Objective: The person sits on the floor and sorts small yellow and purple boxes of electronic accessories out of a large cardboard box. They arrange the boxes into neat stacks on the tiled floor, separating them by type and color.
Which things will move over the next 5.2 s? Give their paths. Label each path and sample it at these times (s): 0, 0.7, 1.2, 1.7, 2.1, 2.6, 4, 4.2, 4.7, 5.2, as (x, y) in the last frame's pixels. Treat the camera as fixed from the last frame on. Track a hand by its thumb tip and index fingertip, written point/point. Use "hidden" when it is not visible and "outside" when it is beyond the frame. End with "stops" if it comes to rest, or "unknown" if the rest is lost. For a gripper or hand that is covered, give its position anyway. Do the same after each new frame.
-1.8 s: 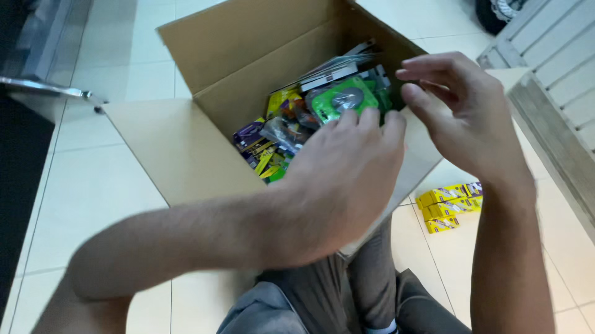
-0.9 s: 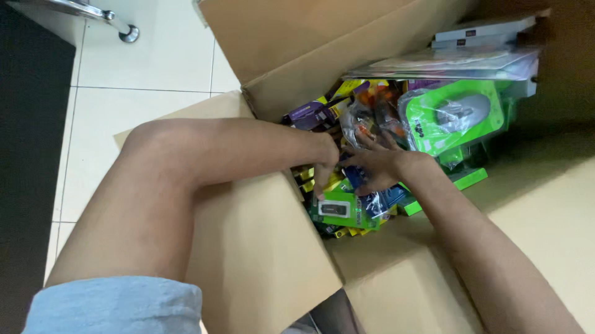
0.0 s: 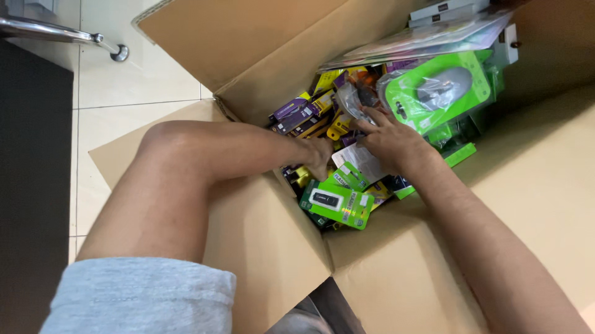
yellow V-Gen cable box: hidden (381, 98) hidden hidden hidden hidden outside outside outside outside
clear plastic accessory bag with blue header: (377, 139) (368, 161) (368, 161) (368, 161) (368, 161) hidden hidden hidden hidden hidden
left hand: (327, 189)/(320, 172) (364, 107)/(363, 77) outside/(566, 91) outside outside outside outside outside outside outside
right hand: (385, 160)/(365, 152) (404, 96)/(364, 102) outside outside outside unknown

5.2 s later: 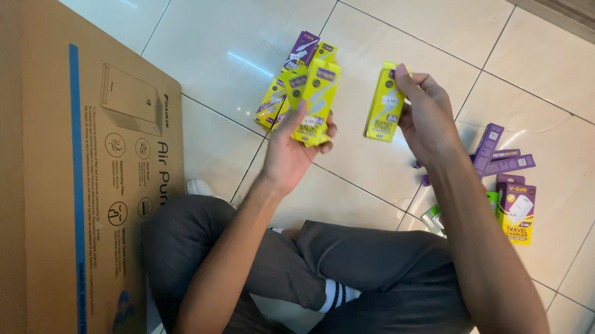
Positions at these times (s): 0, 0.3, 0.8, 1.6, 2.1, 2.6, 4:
yellow V-Gen cable box: (386, 103) (334, 55) (318, 55) (318, 58) stops
yellow V-Gen cable box: (316, 102) (269, 52) (282, 56) (288, 64) (297, 68) (328, 88) (355, 79)
yellow V-Gen cable box: (297, 91) (246, 45) (258, 47) (265, 56) (276, 59) (305, 77) (275, 81)
left hand: (305, 108)/(322, 107) (265, 56)/(276, 57) (279, 57)/(286, 59) (285, 64)/(292, 66) (295, 70)/(303, 69) (333, 107)/(330, 87) (273, 73)/(289, 76)
right hand: (400, 75)/(401, 87) (345, 37)/(357, 48) (324, 35)/(336, 42) (320, 50)/(334, 45) (333, 36)/(342, 35) (335, 88)/(332, 82) (362, 74)/(369, 62)

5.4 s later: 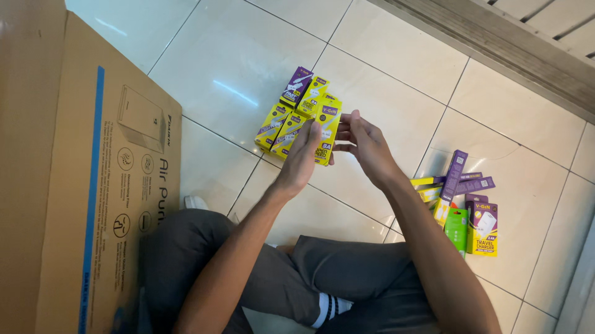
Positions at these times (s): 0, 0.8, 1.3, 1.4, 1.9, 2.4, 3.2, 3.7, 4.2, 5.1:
yellow V-Gen cable box: (324, 130) (348, 126) (366, 111) (364, 116) (325, 112) stops
left hand: (316, 125)/(333, 132) (335, 143)/(346, 122) (314, 132)/(328, 122) (302, 127)/(313, 118) (297, 123)/(308, 118) (302, 125)/(312, 121) (296, 130)/(293, 124) (311, 152)/(303, 144) (311, 197)/(315, 185) (327, 208)/(331, 194)
right hand: (354, 114)/(329, 122) (363, 116)/(353, 110) (383, 103)/(373, 105) (379, 105)/(373, 112) (332, 101)/(339, 104) (330, 121)/(339, 109) (328, 124)/(334, 120) (340, 129)/(346, 138) (346, 281)/(340, 261) unknown

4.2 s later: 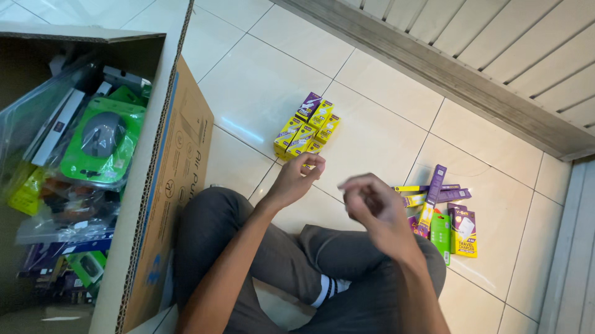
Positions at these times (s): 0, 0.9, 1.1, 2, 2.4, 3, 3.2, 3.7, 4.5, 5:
yellow V-Gen cable box: (328, 128) (328, 128) (328, 128) (328, 128) (330, 126) (346, 124) (347, 124) (349, 123) (327, 129) (327, 127)
left hand: (322, 173)/(325, 167) (335, 179)/(337, 173) (334, 179)/(337, 173) (300, 137)/(298, 129) (305, 135)/(303, 128) stops

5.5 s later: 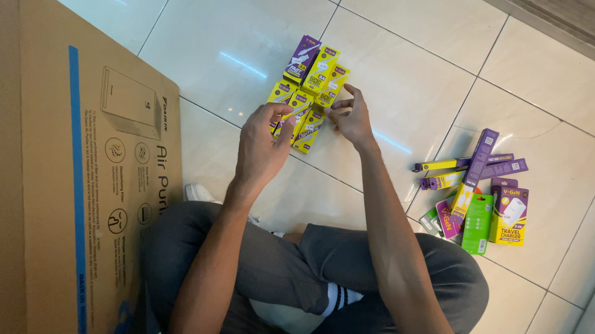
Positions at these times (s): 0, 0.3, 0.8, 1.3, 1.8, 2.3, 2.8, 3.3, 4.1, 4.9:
mouse in green blister pack: hidden hidden hidden (1, 169) (1, 169) (1, 169) (1, 169) (1, 169) outside (12, 148)
clear plastic accessory bag with blue header: hidden hidden hidden outside outside outside outside (40, 256) (4, 214) (48, 216)
left hand: (295, 127)/(293, 117) (295, 127)/(293, 116) (296, 128)/(293, 117) (292, 161)/(293, 147) (381, 292)/(357, 211) unknown
right hand: (327, 116)/(347, 93) (328, 113)/(346, 93) (328, 112)/(346, 94) (361, 105)/(371, 86) unknown

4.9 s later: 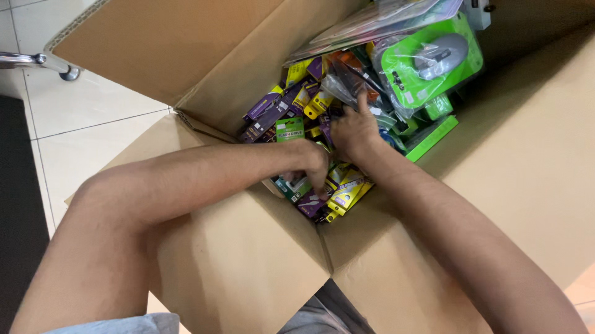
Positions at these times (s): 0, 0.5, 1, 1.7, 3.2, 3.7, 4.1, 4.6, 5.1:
purple V-Gen fast charging box: (311, 203) (304, 192) (319, 115) outside outside outside outside outside outside
clear plastic accessory bag with blue header: (372, 111) (373, 113) (365, 145) (365, 145) (365, 145) hidden hidden hidden hidden
left hand: (319, 212)/(306, 185) (321, 211)/(313, 189) (316, 108)/(307, 99) outside outside outside outside outside outside
right hand: (333, 158)/(339, 134) (336, 141)/(333, 135) (319, 153)/(322, 129) outside outside outside outside outside outside

